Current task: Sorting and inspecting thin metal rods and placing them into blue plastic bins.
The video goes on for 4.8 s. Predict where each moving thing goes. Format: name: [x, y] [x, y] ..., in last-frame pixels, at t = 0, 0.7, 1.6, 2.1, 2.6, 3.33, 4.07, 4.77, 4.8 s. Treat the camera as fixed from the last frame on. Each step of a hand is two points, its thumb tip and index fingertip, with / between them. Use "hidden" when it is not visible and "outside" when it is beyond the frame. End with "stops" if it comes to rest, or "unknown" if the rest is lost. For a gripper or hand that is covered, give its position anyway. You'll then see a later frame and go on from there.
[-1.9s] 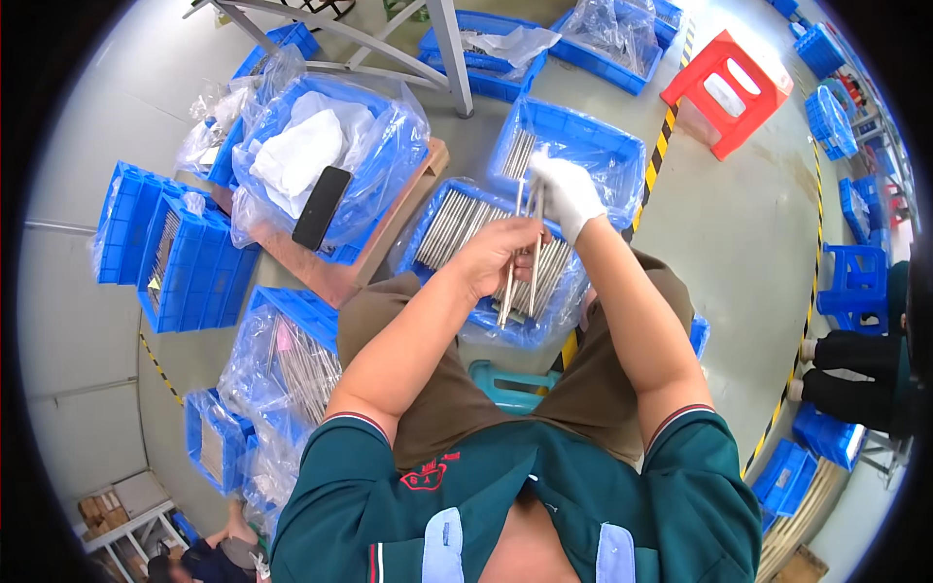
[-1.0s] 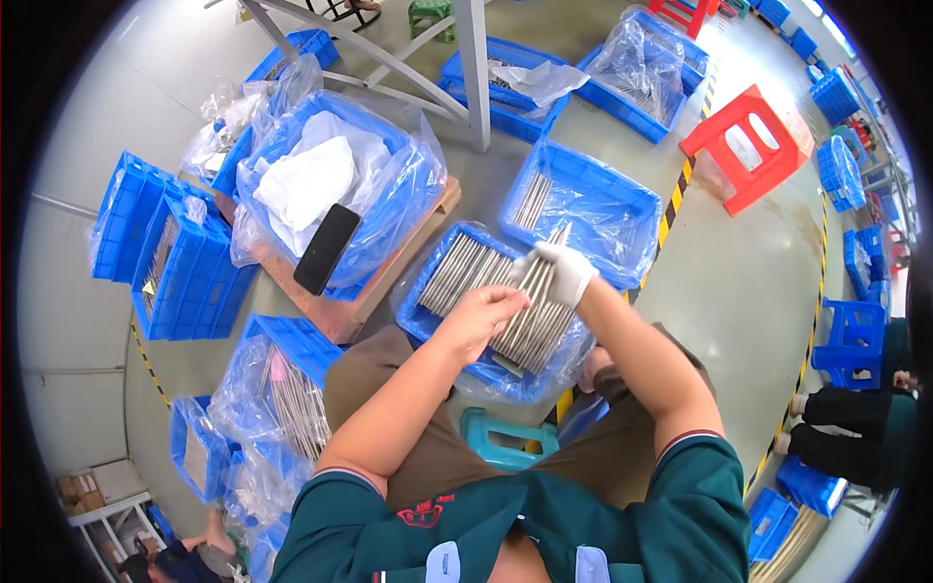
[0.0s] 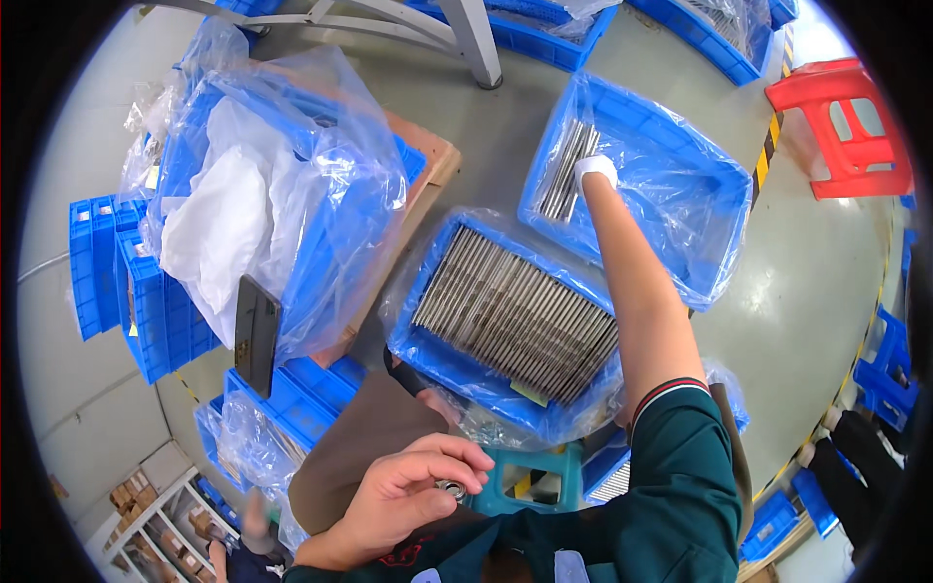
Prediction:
bunch of thin metal rods: [577, 171] [598, 183] [598, 183] [598, 183] [598, 183] [598, 183] hidden hidden hidden
bunch of thin metal rods: hidden hidden hidden hidden hidden [592, 342] [637, 434] [600, 458] [602, 458]
small metal ring gauge: [453, 491] [458, 538] hidden hidden hidden hidden hidden hidden hidden
left hand: [459, 503]/[475, 489] [465, 566]/[483, 533] [489, 541]/[506, 519] [426, 525]/[453, 506] [390, 509]/[423, 497] [375, 518]/[413, 508] [381, 421]/[433, 404] [479, 449]/[529, 422] [483, 453]/[533, 426]
right hand: [580, 165]/[586, 167] [611, 179]/[611, 173] [561, 434]/[570, 405] [603, 419]/[611, 412] [556, 337]/[572, 335] [577, 349]/[575, 351] [609, 461]/[614, 457] [573, 479]/[580, 467] [573, 475]/[582, 463]

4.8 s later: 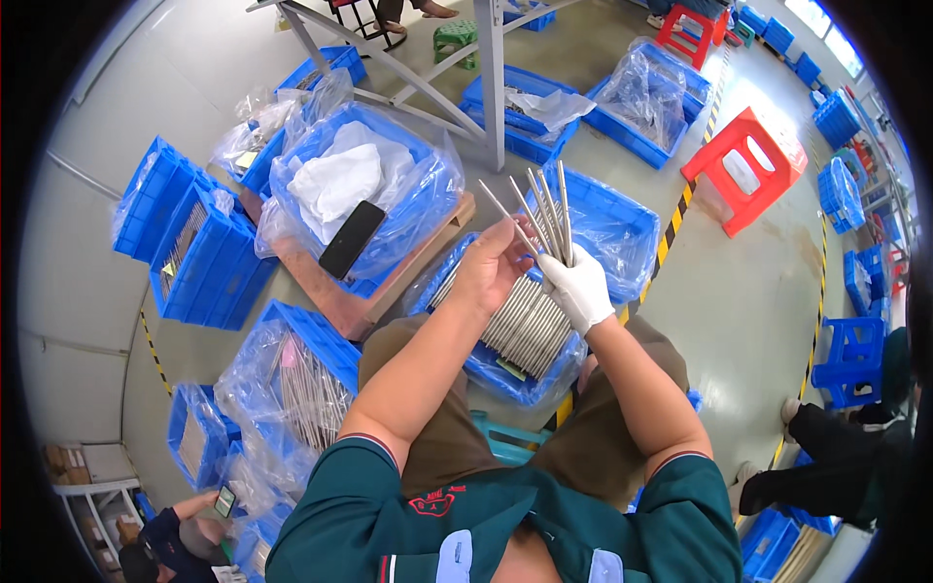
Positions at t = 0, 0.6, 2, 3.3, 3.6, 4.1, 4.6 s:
bunch of thin metal rods: [551, 233] [559, 226] [561, 219] [546, 240] [555, 227] [609, 249] [540, 257]
left hand: [503, 220]/[521, 222] [520, 236]/[531, 250] [563, 314]/[562, 325] [521, 250]/[537, 254] [518, 251]/[528, 267] [563, 307]/[570, 329] [541, 294]/[554, 311]
right hand: [542, 255]/[546, 259] [550, 245]/[552, 250] [542, 239]/[545, 252] [534, 261]/[532, 259] [547, 241]/[547, 253] [614, 201]/[610, 218] [535, 253]/[539, 266]

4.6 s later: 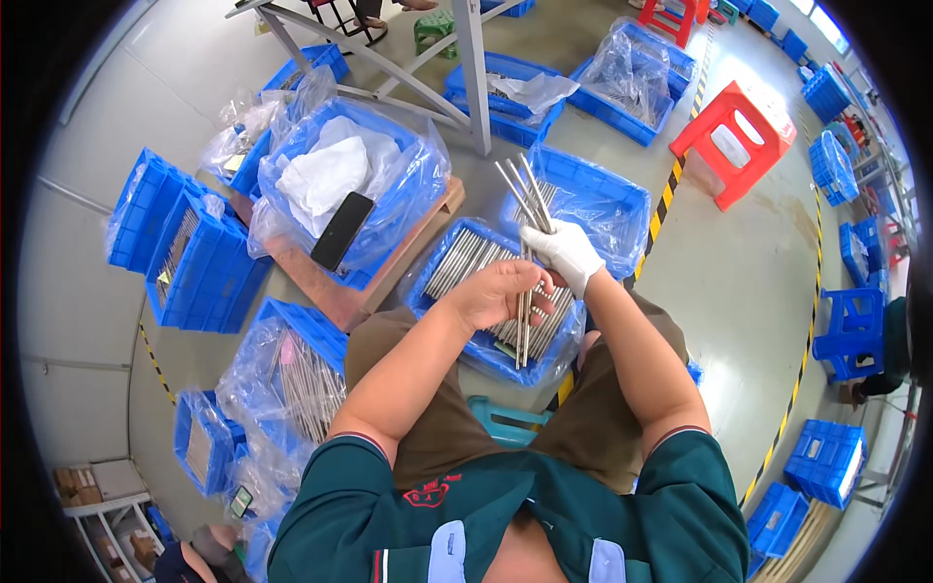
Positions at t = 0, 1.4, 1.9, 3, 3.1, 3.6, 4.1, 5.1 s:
bunch of thin metal rods: [531, 233] [518, 233] [525, 244] [493, 253] [482, 245] [505, 248] [503, 260] [517, 279]
left hand: [533, 268]/[547, 286] [504, 217]/[521, 221] [522, 237]/[531, 258] [493, 222]/[506, 233] [472, 212]/[487, 221] [496, 213]/[517, 216] [520, 230]/[530, 237] [523, 254]/[535, 270]
right hand: [525, 229]/[530, 243] [526, 239]/[517, 226] [537, 208]/[544, 229] [539, 224]/[544, 241] [539, 237]/[536, 249] [532, 251]/[520, 235] [529, 239]/[525, 214] [579, 181]/[579, 202]

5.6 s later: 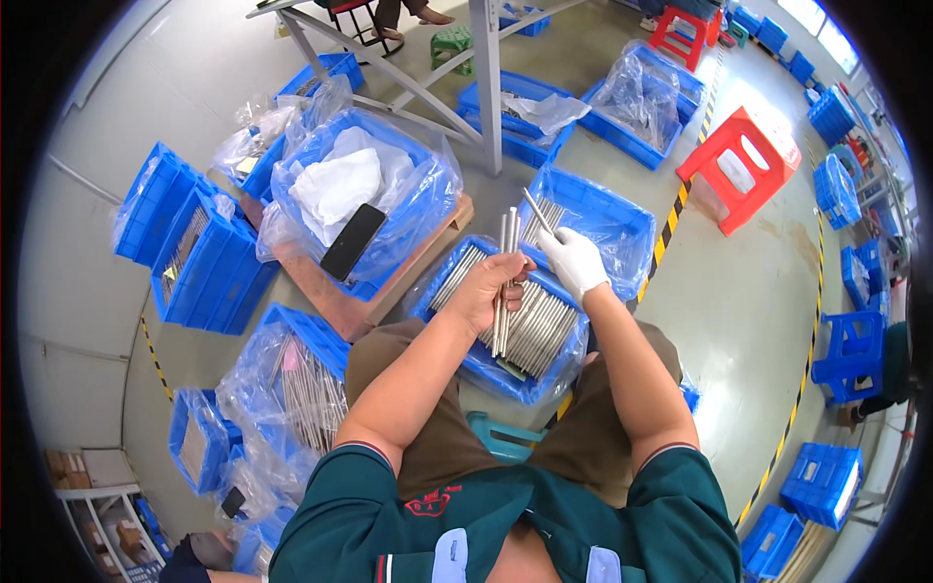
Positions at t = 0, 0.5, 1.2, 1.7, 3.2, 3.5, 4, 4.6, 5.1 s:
bunch of thin metal rods: [504, 283] [491, 262] [515, 279] [531, 325] [579, 241] [552, 242] [554, 227] stops
small metal ring gauge: hidden hidden hidden hidden [503, 278] [494, 275] [487, 264] hidden hidden
left hand: [518, 257]/[528, 268] [480, 221]/[501, 226] [522, 252]/[529, 262] [549, 305]/[554, 320] [505, 279]/[515, 283] [499, 268]/[505, 286] [489, 257]/[496, 274] [461, 243]/[477, 249] [425, 235]/[448, 246]
right hand: [542, 234]/[549, 249] [535, 276]/[524, 256] [544, 236]/[539, 254] [642, 182]/[629, 202] [576, 234]/[576, 235] [558, 241]/[561, 247] [565, 221]/[567, 222] [513, 327]/[524, 332] [517, 325]/[525, 328]

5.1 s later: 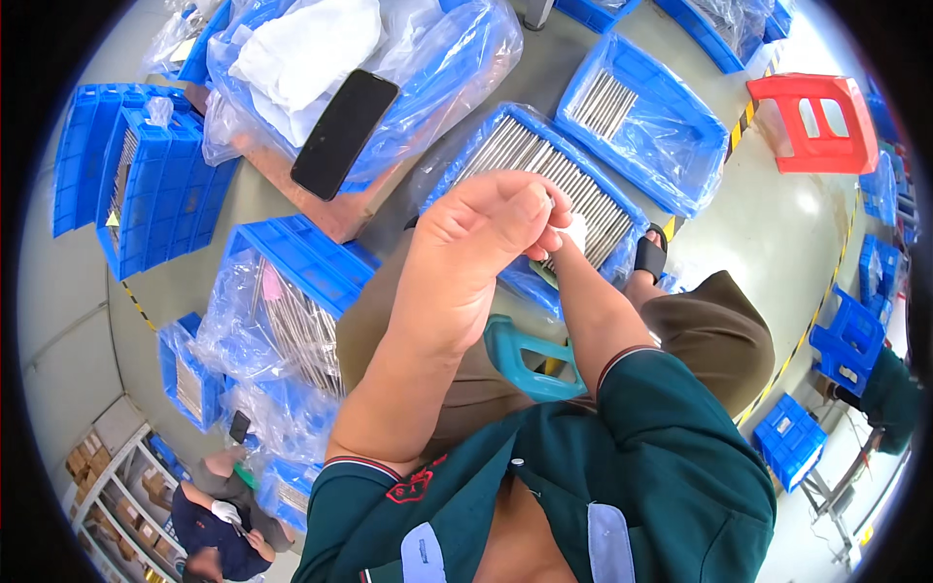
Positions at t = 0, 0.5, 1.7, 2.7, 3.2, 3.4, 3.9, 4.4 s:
bunch of thin metal rods: hidden [571, 212] [577, 217] [694, 203] [685, 194] [733, 194] [782, 224] [739, 199]
left hand: [525, 188]/[556, 198] [522, 197]/[553, 208] [560, 178]/[581, 188] [615, 152]/[636, 162] [641, 189]/[648, 209] [658, 225]/[654, 251] [674, 298]/[669, 323] [681, 302]/[678, 309]
right hand: [556, 222]/[563, 226] [573, 222]/[574, 224] [572, 220]/[574, 241] [674, 237]/[669, 238] [667, 214]/[653, 214] [710, 202]/[707, 222] [757, 184]/[750, 208] [696, 188]/[687, 207]

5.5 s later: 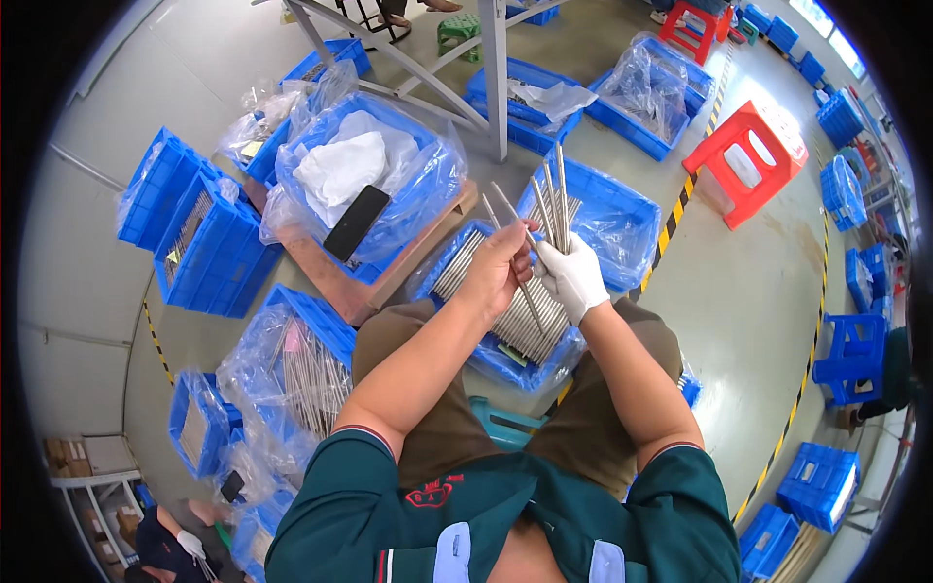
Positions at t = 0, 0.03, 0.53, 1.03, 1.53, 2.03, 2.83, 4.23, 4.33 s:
bunch of thin metal rods: [553, 226] [554, 226] [569, 220] [620, 228] [536, 241] [520, 242] [533, 254] [534, 290] [528, 296]
left hand: [520, 224]/[535, 230] [519, 224]/[534, 230] [534, 240]/[541, 261] [563, 297]/[566, 317] [531, 259]/[544, 281] [480, 205]/[499, 214] [526, 230]/[535, 244] [530, 252]/[544, 274] [532, 251]/[547, 272]
right hand: [543, 241]/[544, 245] [543, 242]/[544, 245] [558, 221]/[561, 240] [630, 184]/[620, 198] [526, 237]/[529, 250] [536, 250]/[532, 268] [543, 240]/[543, 250] [577, 208]/[578, 229] [549, 219]/[547, 238]

